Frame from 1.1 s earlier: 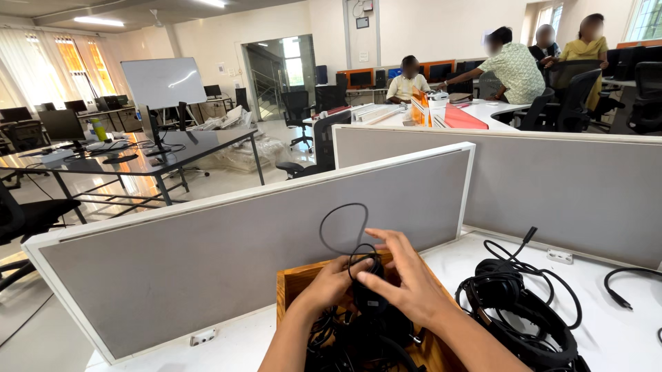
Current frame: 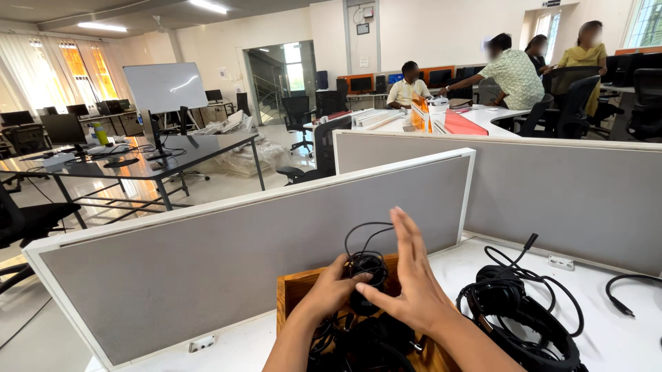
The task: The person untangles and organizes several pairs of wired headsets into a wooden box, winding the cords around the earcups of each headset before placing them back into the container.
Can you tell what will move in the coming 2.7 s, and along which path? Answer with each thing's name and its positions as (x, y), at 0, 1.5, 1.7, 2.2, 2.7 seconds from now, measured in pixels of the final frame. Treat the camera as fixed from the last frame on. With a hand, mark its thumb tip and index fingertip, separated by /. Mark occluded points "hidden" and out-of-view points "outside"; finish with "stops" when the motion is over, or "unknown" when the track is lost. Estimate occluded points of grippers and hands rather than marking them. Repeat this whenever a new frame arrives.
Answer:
black wired headset: (368, 292) (395, 351) (405, 369) (409, 358) (408, 343)
left hand: (367, 275)/(363, 263) (400, 308)/(405, 306) (413, 357)/(428, 344) outside outside
right hand: (363, 289)/(394, 212) (429, 368)/(402, 329) outside/(416, 346) outside outside

